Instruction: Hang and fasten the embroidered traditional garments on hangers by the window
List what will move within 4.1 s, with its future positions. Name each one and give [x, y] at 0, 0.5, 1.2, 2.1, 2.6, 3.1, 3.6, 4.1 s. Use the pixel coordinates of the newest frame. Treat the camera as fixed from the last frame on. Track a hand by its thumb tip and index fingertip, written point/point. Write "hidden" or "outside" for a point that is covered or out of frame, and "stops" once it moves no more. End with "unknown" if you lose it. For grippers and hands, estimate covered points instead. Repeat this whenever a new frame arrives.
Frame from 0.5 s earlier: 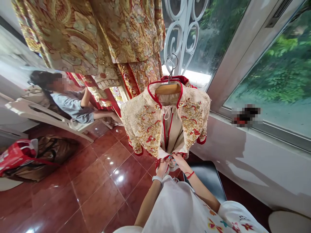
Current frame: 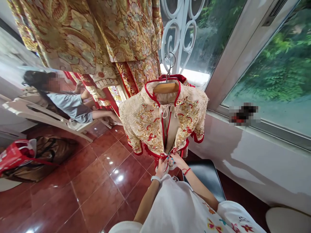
right hand: [167, 155]/[171, 158] [167, 150]/[170, 155] [167, 142]/[167, 144] [168, 148]/[172, 153] [169, 143]/[173, 147] [167, 117]/[172, 120] [166, 123]/[170, 127] [165, 103]/[169, 104]

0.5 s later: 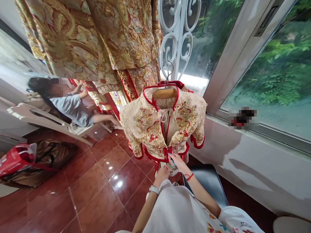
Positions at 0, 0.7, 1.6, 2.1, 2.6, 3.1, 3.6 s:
left hand: [171, 164]/[168, 165] [167, 152]/[166, 150] unknown
right hand: [167, 154]/[169, 159] [166, 146]/[166, 148] [167, 152]/[172, 157] [168, 147]/[173, 151] [165, 121]/[171, 124] [165, 127]/[169, 131] [164, 107]/[167, 108]

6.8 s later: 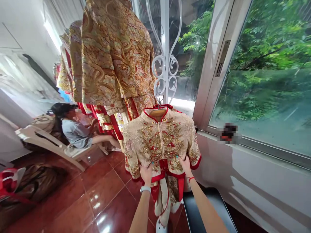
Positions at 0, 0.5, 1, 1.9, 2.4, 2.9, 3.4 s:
cream embroidered jacket with red trim: [161, 144] [159, 138] [157, 138] [157, 139] stops
left hand: [151, 164]/[143, 164] [161, 154]/[170, 147] [174, 151]/[178, 141] [155, 178]/[155, 174] [152, 158]/[156, 152] [155, 149]/[155, 147] [145, 167]/[147, 169]
right hand: [179, 158]/[182, 153] [173, 187]/[168, 171] [157, 177]/[155, 168] [160, 125]/[162, 126] unknown

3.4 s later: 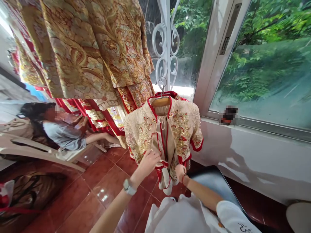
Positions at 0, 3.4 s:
cream embroidered jacket with red trim: [163, 133] [253, 200]
cream skirt with red piping: [166, 162] [169, 136]
left hand: [154, 160]/[158, 162] [170, 125]/[173, 126]

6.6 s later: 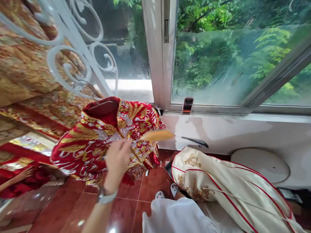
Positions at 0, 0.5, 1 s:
wooden hanger: [156, 135] [167, 150] [178, 164]

